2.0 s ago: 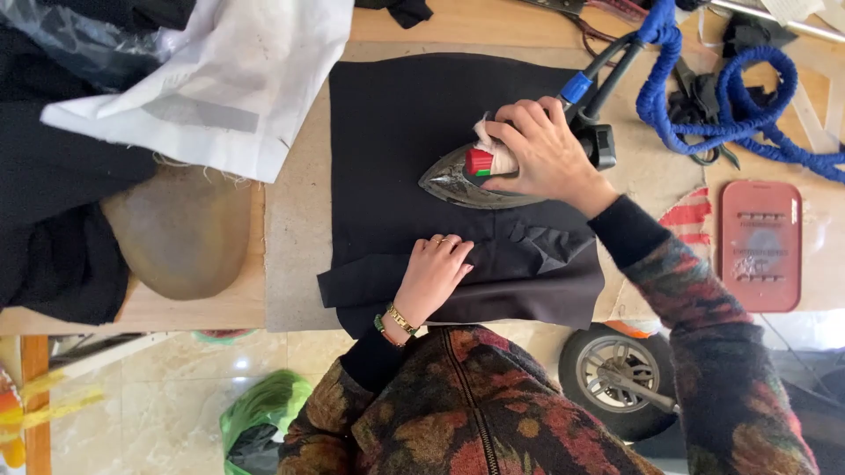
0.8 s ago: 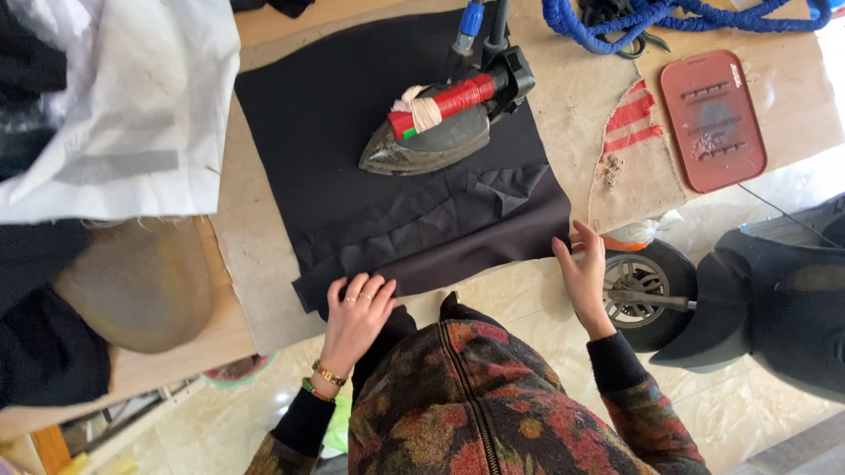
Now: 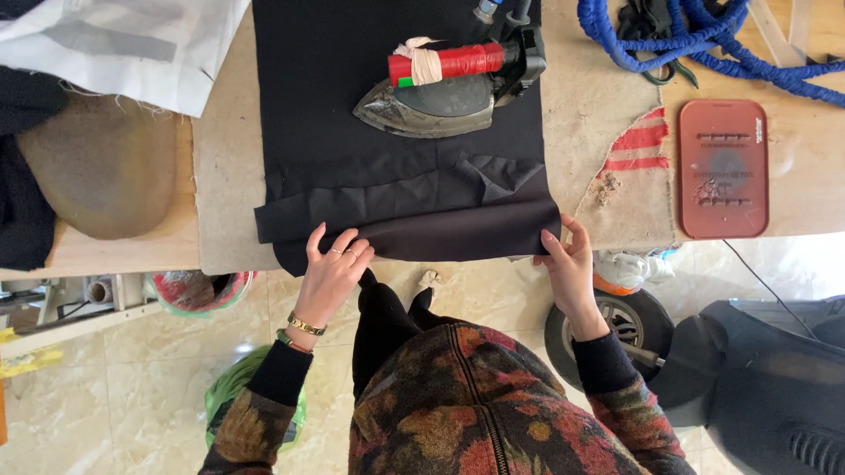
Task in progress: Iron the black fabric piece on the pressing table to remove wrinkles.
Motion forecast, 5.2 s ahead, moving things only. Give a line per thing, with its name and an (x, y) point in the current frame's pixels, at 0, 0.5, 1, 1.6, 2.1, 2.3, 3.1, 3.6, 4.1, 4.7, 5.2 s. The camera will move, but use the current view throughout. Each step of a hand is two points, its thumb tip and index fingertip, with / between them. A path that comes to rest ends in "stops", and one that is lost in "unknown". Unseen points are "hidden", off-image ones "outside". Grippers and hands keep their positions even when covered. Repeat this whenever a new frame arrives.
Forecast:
black fabric piece: (403, 127) (402, 131) (402, 128) (403, 122) (393, 127) (386, 130) (411, 147) (418, 148) (409, 147) stops
left hand: (372, 254)/(368, 249) (380, 298)/(374, 295) (346, 203)/(331, 182) (358, 277)/(336, 280) (359, 271)/(344, 256) (353, 281)/(344, 268) (391, 299)/(387, 283) (370, 287)/(361, 271) (401, 288)/(395, 274) (393, 290)/(386, 272) (397, 301)/(393, 284)
right hand: (546, 233)/(559, 218) (544, 254)/(557, 240) (481, 168)/(491, 139) (541, 234)/(555, 240) (497, 250)/(499, 230) (520, 248)/(527, 233) (537, 240)/(546, 225) (515, 267)/(529, 245) (486, 256)/(504, 230) (522, 253)/(537, 226) (524, 251)/(535, 228)

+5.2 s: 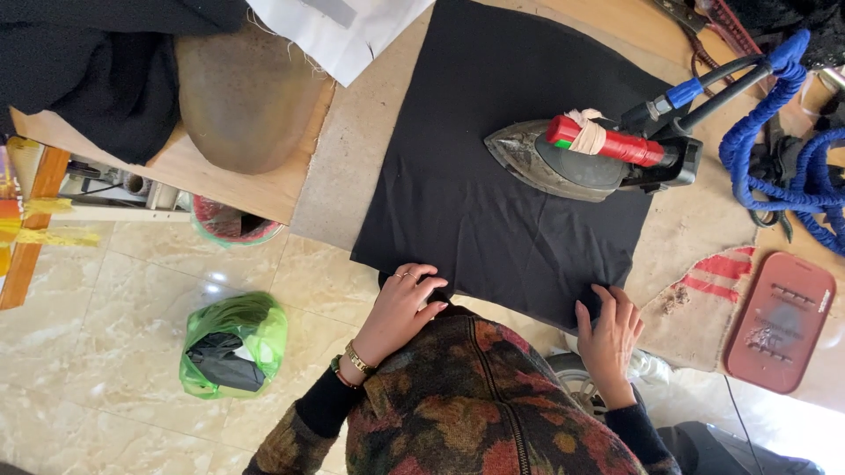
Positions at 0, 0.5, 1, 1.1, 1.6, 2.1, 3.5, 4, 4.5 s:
steam iron with red handle: (573, 157) (573, 157) (573, 157) (573, 157) (573, 157) (573, 157) (579, 149) (600, 193) (597, 199)
black fabric piece: (515, 165) (516, 164) (493, 165) (484, 162) (468, 154) (474, 152) stops
left hand: (445, 304)/(445, 286) (416, 282)/(408, 262) (479, 267)/(477, 242) (487, 278)/(491, 253) (487, 282)/(488, 266) (488, 284)/(485, 271) (488, 287)/(486, 273) (489, 286)/(489, 273) (475, 188)/(474, 182)
right hand: (577, 304)/(596, 288) (582, 307)/(600, 290) (569, 294)/(595, 276) (557, 280)/(583, 257) (575, 278)/(600, 259) (574, 174)/(612, 138) (572, 149)/(570, 137) (595, 199)/(599, 198) (586, 203)/(605, 192)

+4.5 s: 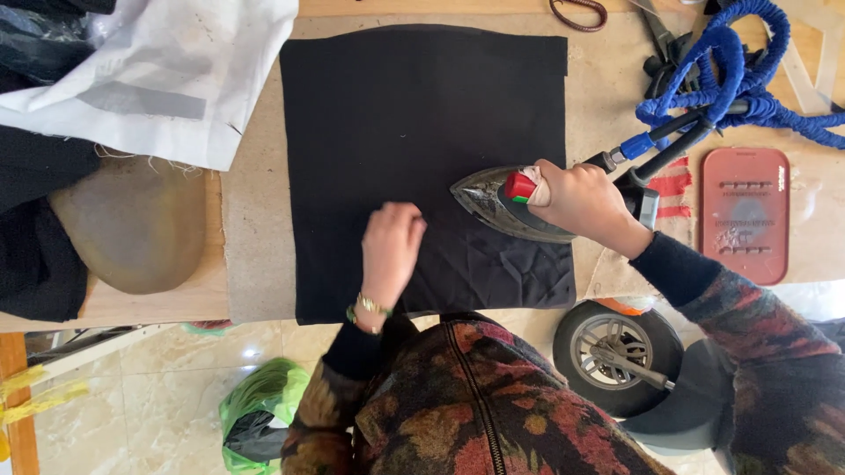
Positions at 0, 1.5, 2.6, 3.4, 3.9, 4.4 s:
steam iron with red handle: (531, 202) (536, 207) (528, 200) (482, 223) (477, 220) (480, 212)
left hand: (421, 224)/(417, 219) (464, 272)/(457, 234) (481, 304)/(488, 274) (374, 308)/(344, 288) (387, 314)/(361, 296) (474, 299)/(465, 285)
right hand: (528, 200)/(542, 182) (518, 216)/(528, 189) (511, 209)/(511, 176) (493, 207)/(502, 189) (478, 214)/(484, 174) (479, 209)/(481, 183)

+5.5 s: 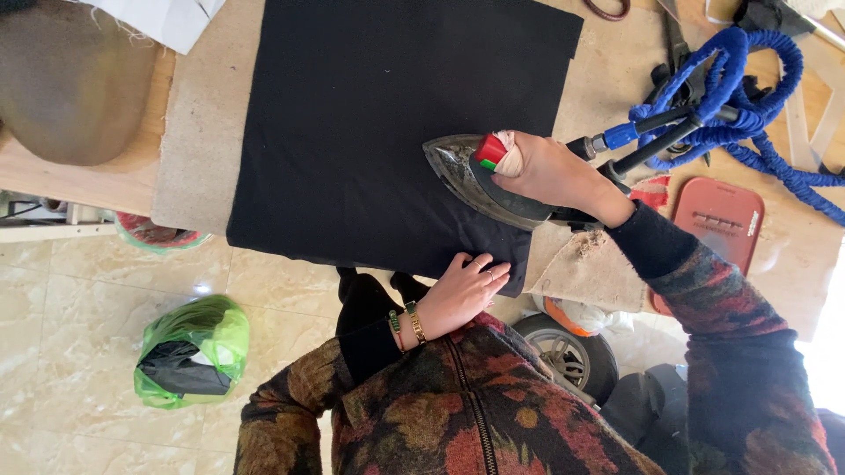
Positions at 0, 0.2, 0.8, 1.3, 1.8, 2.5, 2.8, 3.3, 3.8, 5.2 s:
steam iron with red handle: (500, 177) (501, 178) (542, 212) (496, 197) (409, 158) (420, 156) (420, 158) (427, 161) (429, 160) (435, 162)
left hand: (492, 301)/(508, 275) (493, 301)/(507, 276) (490, 310)/(500, 290) (483, 316)/(494, 294) (486, 320)/(494, 295) (437, 276)/(443, 245) (441, 277)/(445, 248) (442, 280)/(448, 252) (438, 284)/(445, 258) (421, 275)/(426, 245)
right hand: (488, 181)/(490, 150) (490, 179)/(497, 154) (529, 224)/(545, 208) (488, 203)/(497, 176) (399, 158)/(401, 130) (407, 154)/(414, 125) (404, 161)/(411, 131) (413, 167)/(416, 145) (415, 166)/(418, 142) (418, 169)/(425, 147)

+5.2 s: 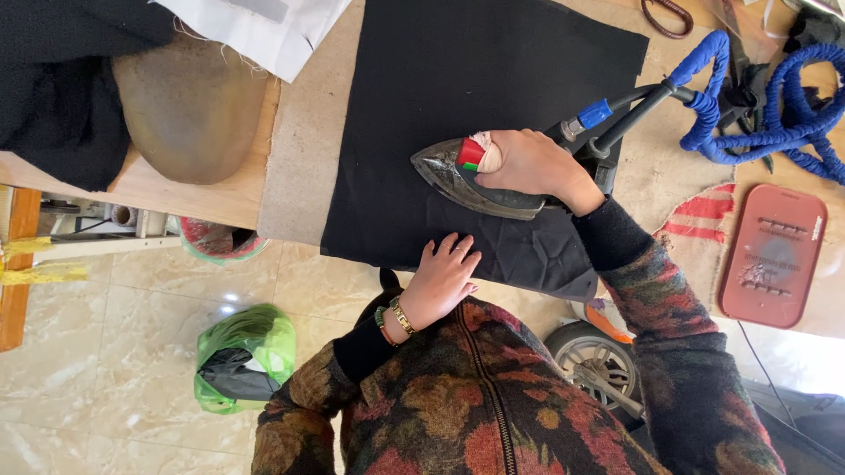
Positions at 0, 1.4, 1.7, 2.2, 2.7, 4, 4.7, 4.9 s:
steam iron with red handle: (491, 174) (488, 186) (488, 183) (492, 182) (494, 158) (504, 168) (504, 128) (504, 128)
left hand: (471, 285)/(475, 255) (476, 283)/(476, 256) (475, 285)/(476, 257) (473, 285)/(475, 257) (473, 286)/(474, 259) (481, 252)/(479, 213) (479, 247)/(476, 201) (481, 246)/(477, 200)
right hand: (475, 182)/(480, 160) (480, 180)/(493, 163) (484, 175)/(496, 154) (486, 170)/(498, 160) (490, 149)/(502, 119) (501, 156)/(514, 140) (505, 108)/(517, 102) (512, 111)/(517, 109)

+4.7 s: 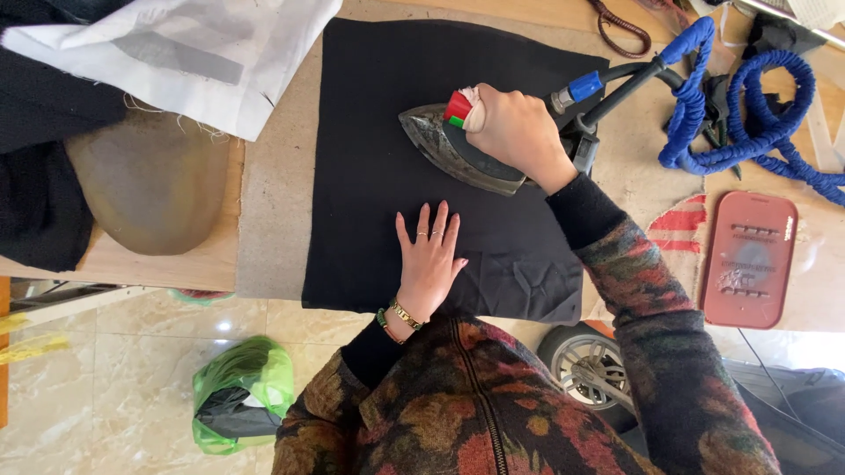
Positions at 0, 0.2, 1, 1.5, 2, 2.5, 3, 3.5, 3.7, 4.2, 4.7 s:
steam iron with red handle: (477, 142) (477, 143) (529, 205) (527, 202) (526, 200) (525, 196) (521, 194) (514, 187) (501, 183) (465, 174) (428, 171)
left hand: (465, 260)/(457, 215) (467, 259)/(458, 215) (453, 217)/(435, 178) (458, 217)/(435, 175) (456, 217)/(436, 175) (457, 218)/(438, 177) (439, 274)/(418, 225) (425, 305)/(410, 261) (425, 310)/(411, 265) (415, 305)/(392, 267) (402, 305)/(372, 280)
right hand: (476, 123)/(488, 117) (483, 126)/(488, 123) (521, 198)/(539, 181) (520, 193)/(537, 176) (520, 195)/(536, 173) (521, 190)/(537, 167) (516, 190)/(531, 165) (512, 184)/(527, 156) (500, 178)/(513, 154) (460, 170)/(471, 143) (420, 170)/(423, 138)

